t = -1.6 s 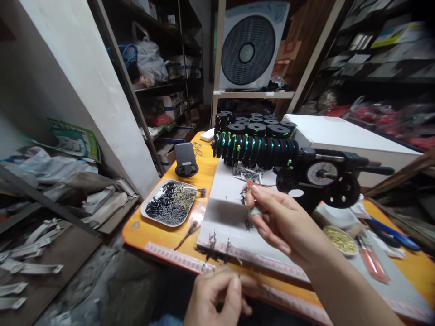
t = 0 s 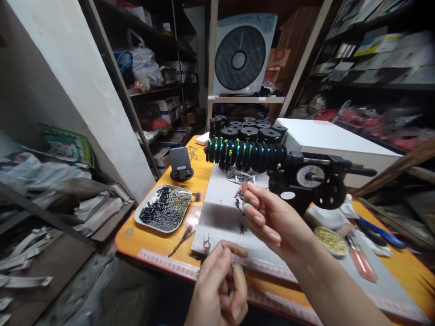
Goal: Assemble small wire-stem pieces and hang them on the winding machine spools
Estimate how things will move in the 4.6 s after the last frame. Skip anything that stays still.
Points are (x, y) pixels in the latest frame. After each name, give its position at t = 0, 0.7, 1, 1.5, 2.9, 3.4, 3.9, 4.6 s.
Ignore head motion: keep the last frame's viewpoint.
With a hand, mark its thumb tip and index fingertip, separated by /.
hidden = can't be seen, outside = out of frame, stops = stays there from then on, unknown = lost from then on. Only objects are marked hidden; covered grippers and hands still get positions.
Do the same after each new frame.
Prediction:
small black wire-stem piece with beads: hidden (228, 286) (216, 270) (252, 238) hidden hidden hidden hidden
left hand: (228, 245)/(243, 260) (227, 247)/(232, 236) (217, 269)/(204, 233) (239, 231)/(245, 219) unknown
right hand: (246, 183)/(255, 205) (245, 184)/(241, 174) (238, 183)/(233, 182) (255, 209)/(246, 229) (255, 210)/(263, 235) (254, 211)/(261, 235) (254, 214)/(243, 230) (251, 197)/(253, 217)

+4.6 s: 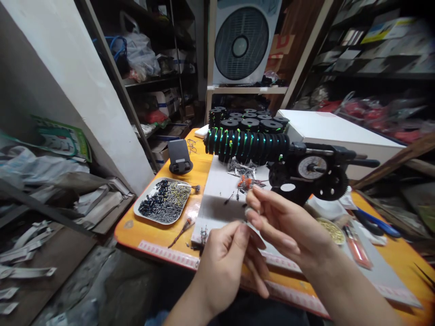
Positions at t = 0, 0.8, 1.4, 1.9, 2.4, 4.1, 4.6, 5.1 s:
small black wire-stem piece with beads: hidden hidden hidden hidden (230, 278) hidden hidden (217, 264)
right hand: (251, 188)/(253, 208) (250, 180)/(265, 201) (250, 182)/(264, 203) (251, 181)/(265, 202) (250, 182)/(248, 198) (251, 178)/(261, 201) (260, 180)/(252, 178) (248, 180)/(247, 199)

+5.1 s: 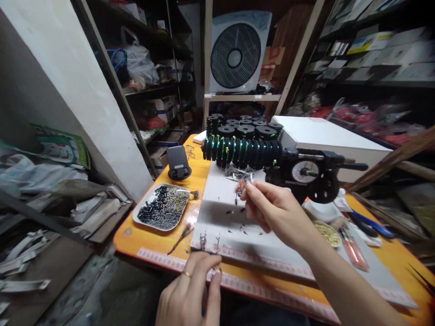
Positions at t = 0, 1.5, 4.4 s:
left hand: (214, 277)/(221, 260) (245, 294)/(269, 320) unknown
right hand: (244, 185)/(244, 204) (252, 203)/(245, 219) (249, 200)/(247, 216)

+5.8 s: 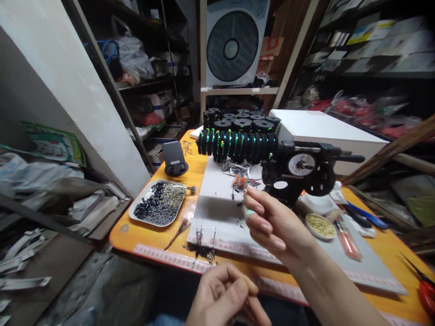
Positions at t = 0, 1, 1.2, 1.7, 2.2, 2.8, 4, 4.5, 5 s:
small black wire-stem piece with beads: hidden (233, 273) (254, 236) (237, 269) hidden hidden hidden hidden (239, 259)
left hand: (245, 278)/(252, 295) (224, 253)/(226, 230) (258, 239)/(259, 225) (241, 266)/(273, 312) (256, 280)/(271, 261) (257, 226)/(270, 249) unknown
right hand: (245, 187)/(258, 212) (249, 181)/(248, 198) (258, 192)/(256, 218) (257, 193)/(270, 221) (257, 196)/(250, 214) (258, 194)/(258, 215) (253, 188)/(267, 212) (254, 187)/(269, 212) (253, 189)/(251, 208)

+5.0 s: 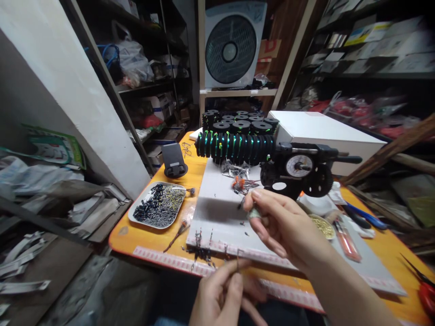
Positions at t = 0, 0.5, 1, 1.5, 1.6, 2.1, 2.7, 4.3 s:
small black wire-stem piece with beads: (238, 261) (241, 284) (251, 282) hidden hidden hidden (259, 241) hidden
left hand: (243, 269)/(247, 253) (242, 222)/(248, 209) (248, 239)/(253, 262) (246, 266)/(253, 287) (245, 266)/(255, 288) (240, 262)/(234, 234) (246, 234)/(251, 218) (247, 284)/(274, 292)
right hand: (250, 191)/(249, 209) (252, 198)/(241, 217) (249, 191)/(261, 215) (246, 190)/(259, 212) (246, 190)/(258, 212) (252, 185)/(248, 173) (260, 185)/(257, 210) (260, 198)/(257, 218)

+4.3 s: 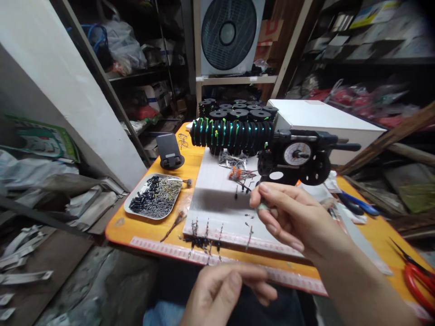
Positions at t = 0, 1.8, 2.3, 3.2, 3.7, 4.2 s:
small black wire-stem piece with beads: hidden hidden hidden (247, 215) (239, 247) (231, 281)
right hand: (256, 186)/(253, 207) (253, 182)/(269, 206) (254, 180)/(269, 205) (253, 180)/(258, 206) (249, 178)/(261, 202) (252, 178)/(260, 202)

